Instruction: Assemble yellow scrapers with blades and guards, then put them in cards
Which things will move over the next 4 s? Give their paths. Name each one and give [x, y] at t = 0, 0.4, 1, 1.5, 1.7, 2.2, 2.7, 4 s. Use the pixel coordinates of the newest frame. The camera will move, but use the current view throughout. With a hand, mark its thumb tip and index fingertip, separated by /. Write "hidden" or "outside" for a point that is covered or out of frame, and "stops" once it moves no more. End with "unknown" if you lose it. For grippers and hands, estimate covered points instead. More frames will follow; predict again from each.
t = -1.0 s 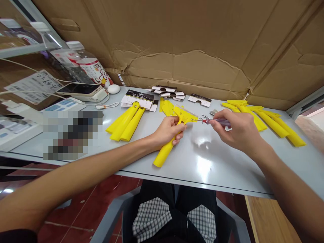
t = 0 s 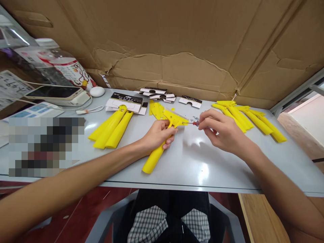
right hand: [208, 127]/[201, 132] [207, 126]/[200, 130] [203, 126]/[198, 128] [200, 128]/[201, 129] [204, 130]/[201, 129] [202, 126]/[203, 126] [202, 125]/[204, 124] [201, 124]/[206, 123]

